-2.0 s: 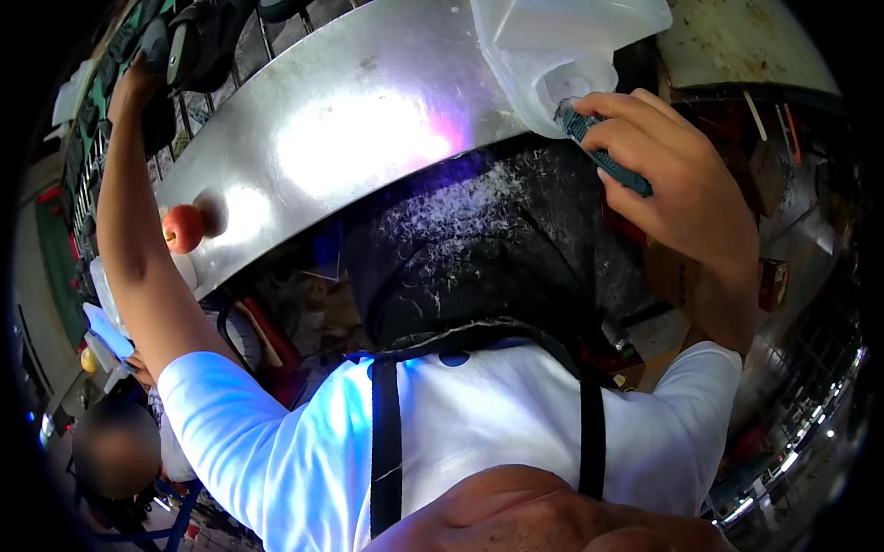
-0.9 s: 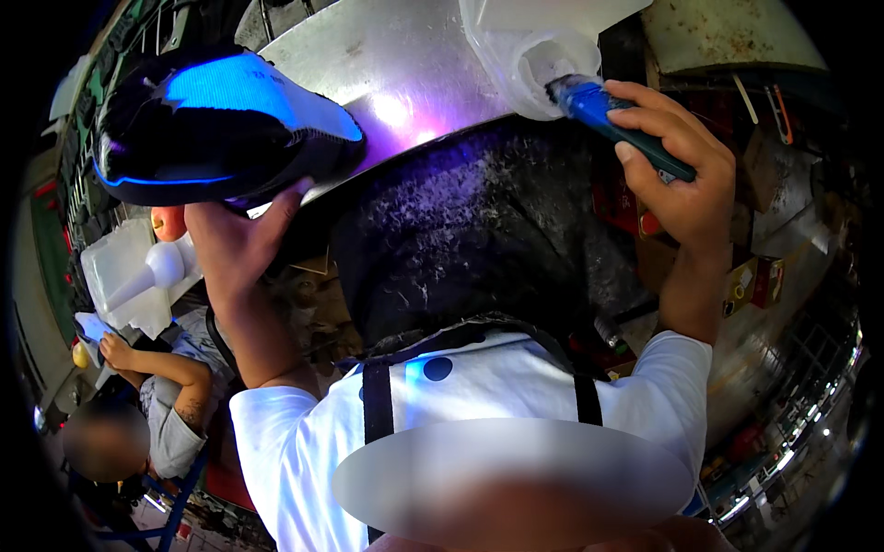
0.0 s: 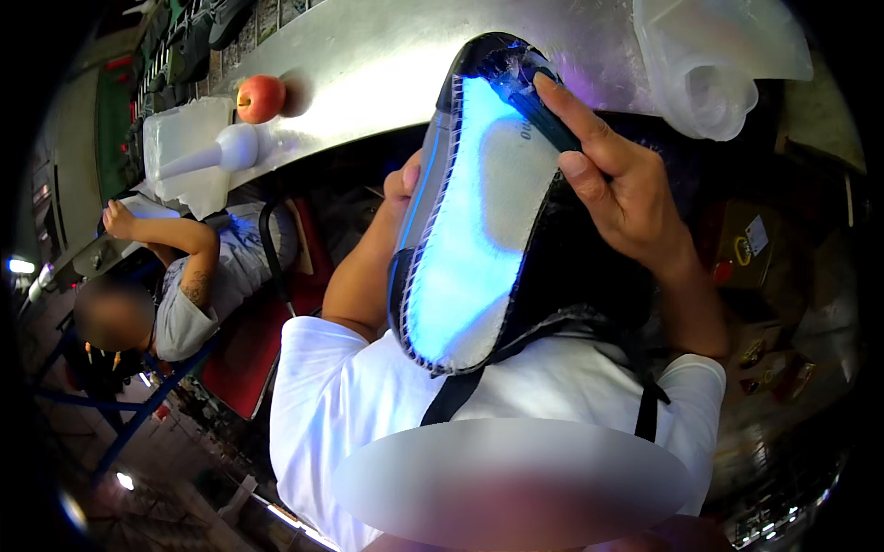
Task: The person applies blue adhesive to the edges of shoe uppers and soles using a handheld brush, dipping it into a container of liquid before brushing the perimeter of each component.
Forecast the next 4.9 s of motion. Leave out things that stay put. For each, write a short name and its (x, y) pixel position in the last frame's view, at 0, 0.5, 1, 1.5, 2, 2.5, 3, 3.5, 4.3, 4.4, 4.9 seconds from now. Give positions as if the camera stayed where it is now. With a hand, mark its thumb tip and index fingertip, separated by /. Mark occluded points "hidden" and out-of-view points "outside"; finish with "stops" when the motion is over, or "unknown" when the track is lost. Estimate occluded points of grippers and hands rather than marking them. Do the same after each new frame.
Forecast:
dark green glue brush: (541, 110) (539, 120) (538, 150) (515, 207) (547, 141) (545, 131) (549, 134) (568, 138) (532, 211) (541, 169) (512, 205)
right hand: (566, 155)/(544, 91) (530, 273)/(498, 240) (540, 264)/(508, 228) (541, 210)/(506, 179) (555, 176)/(561, 134) (537, 196)/(567, 186) (544, 163)/(565, 137) (555, 165)/(563, 118) (559, 228)/(547, 201) (567, 202)/(554, 188) (520, 205)/(549, 188)

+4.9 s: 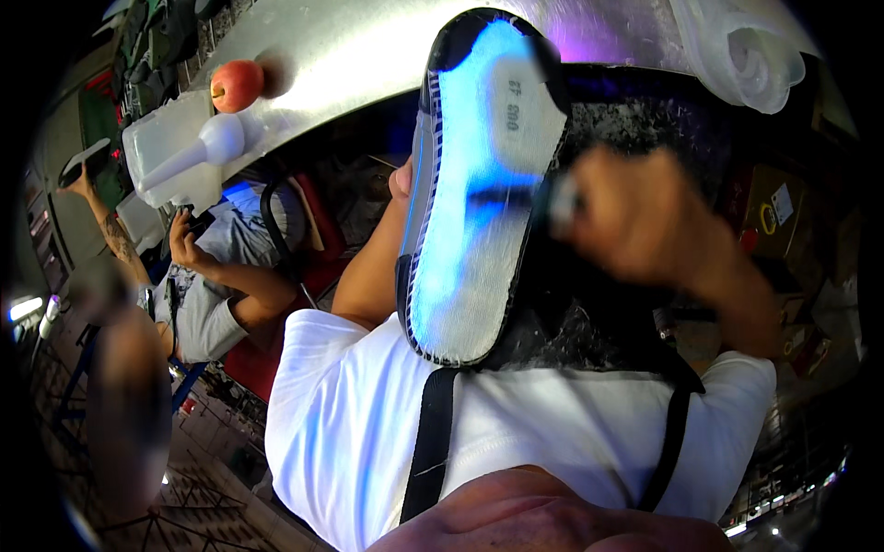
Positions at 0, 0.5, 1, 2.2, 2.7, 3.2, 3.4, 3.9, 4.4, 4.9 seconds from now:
dark green glue brush: (547, 200) (511, 268) (528, 245) (584, 113) (599, 109) (581, 99) (575, 135) (594, 110) (524, 274) (557, 69)
left hand: (394, 147)/(489, 118) (388, 148)/(483, 118) (386, 157)/(481, 124) (387, 164)/(486, 134) unknown
right hand: (557, 201)/(590, 180) (541, 211)/(577, 188) (555, 207)/(581, 196) (583, 159)/(616, 140) (609, 153)/(607, 88) (594, 173)/(569, 126) (587, 200)/(554, 161) (588, 142)/(600, 84) (551, 277)/(566, 247) (587, 96)/(562, 48)

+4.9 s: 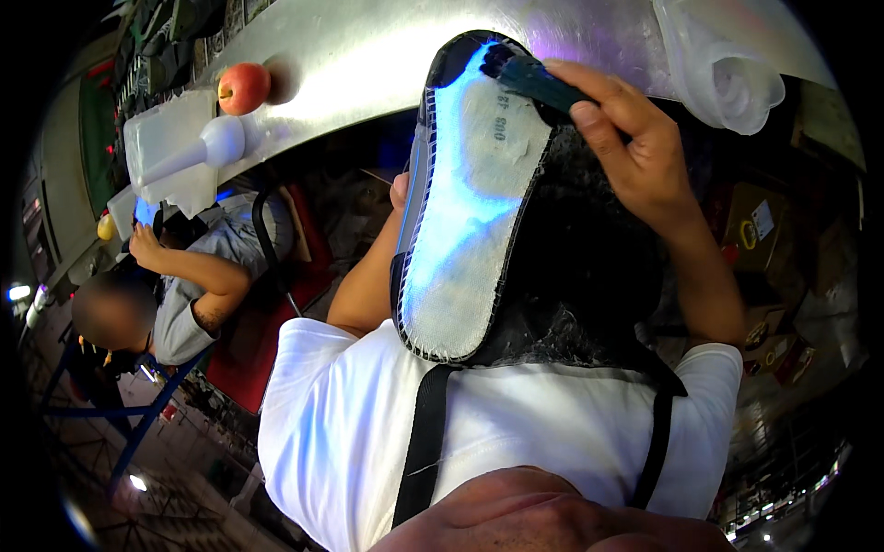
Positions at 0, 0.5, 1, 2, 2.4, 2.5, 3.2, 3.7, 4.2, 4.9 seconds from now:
dark green glue brush: (550, 90) (523, 165) (559, 103) (555, 121) (582, 106) (555, 200) (642, 69) (729, 136) (780, 123) (756, 86)
right hand: (576, 115)/(554, 71) (548, 244)/(530, 205) (560, 248)/(539, 206) (572, 165)/(569, 112) (593, 165)/(563, 127) (583, 206)/(546, 183) (691, 98)/(640, 45) (743, 174)/(771, 143) (774, 115)/(783, 110) (741, 77)/(762, 73)

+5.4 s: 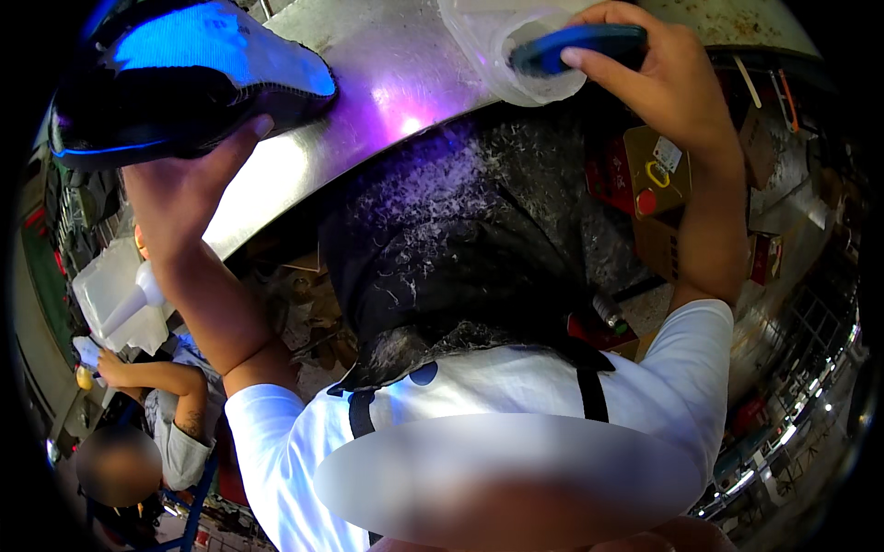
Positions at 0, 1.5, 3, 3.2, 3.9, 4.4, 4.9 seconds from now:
gray and black shoe upper: (186, 86) (307, 198) (311, 190) (312, 188) (311, 192) (311, 198) (319, 211)
dark green glue brush: (580, 50) (400, 105) (422, 112) (423, 96) (413, 90) (436, 172) (457, 235)
left hand: (258, 124)/(200, 63) (325, 234)/(282, 233) (325, 246)/(305, 250) (320, 254)/(315, 257) (306, 272)/(309, 217) (309, 264)/(312, 203) (317, 241)/(309, 194)
right hand: (579, 61)/(556, 24) (446, 115)/(406, 110) (433, 121)/(418, 94) (427, 108)/(417, 78) (418, 99)/(402, 70) (455, 184)/(435, 156) (481, 249)/(452, 213)

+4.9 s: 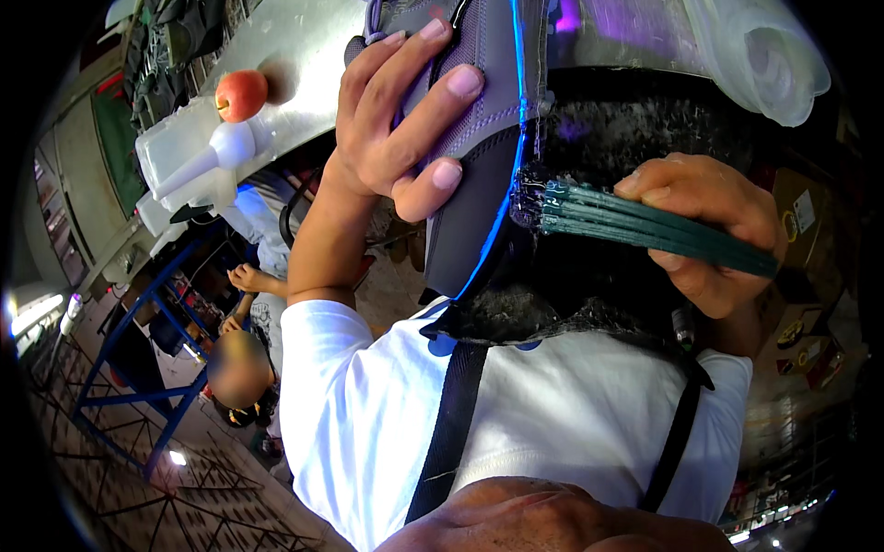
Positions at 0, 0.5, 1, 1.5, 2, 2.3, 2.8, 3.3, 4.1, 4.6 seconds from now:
gray and black shoe upper: (477, 117) (503, 146) (535, 167) (583, 79) outside outside outside outside outside outside
dark green glue brush: (645, 225) (646, 306) (657, 379) (710, 477) hidden hidden hidden hidden hidden hidden
left hand: (459, 152)/(473, 91) (455, 116)/(466, 74) (486, 50)/(491, 25) (529, 41)/outside unknown
right hand: (661, 252)/(654, 197) (655, 313)/(665, 266) (670, 407)/(694, 352) (702, 497)/(765, 451) unknown

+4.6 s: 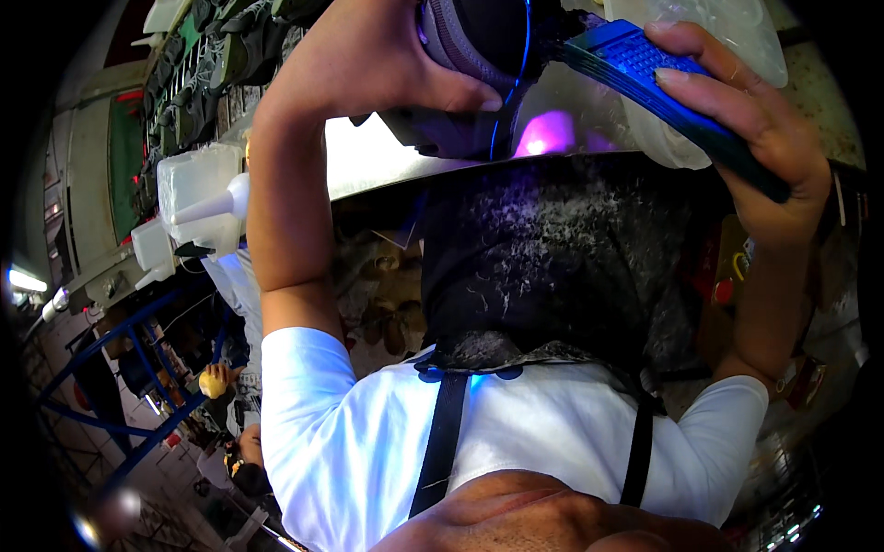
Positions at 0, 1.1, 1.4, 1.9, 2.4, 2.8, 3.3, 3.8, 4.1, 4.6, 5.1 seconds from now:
gray and black shoe upper: (477, 69) (468, 56) (456, 61) (451, 50) (449, 50) (448, 46) (450, 42) (462, 42) (439, 53) (456, 53) (416, 72)
dark green glue brush: (666, 94) (709, 104) (657, 124) (576, 110) (579, 102) (583, 102) (590, 100) (639, 29) (585, 87) (655, 157) hidden
left hand: (484, 99)/outside (475, 110)/(436, 13) (499, 115)/(447, 11) (505, 103)/(430, 27) (511, 97)/(442, 25) (496, 90)/(433, 25) (513, 123)/(406, 3) (503, 140)/outside (469, 138)/(423, 33) (479, 134)/(421, 27) (456, 138)/(420, 54)
right hand: (697, 129)/(664, 76) (690, 97)/(694, 62) (615, 122)/(603, 77) (531, 89)/(506, 41) (531, 74)/(505, 28) (538, 66)/(506, 28) (547, 61)/(509, 17) (592, 7)/outside (549, 63)/(533, 44) (607, 112)/(603, 58) (657, 293)/(638, 256)

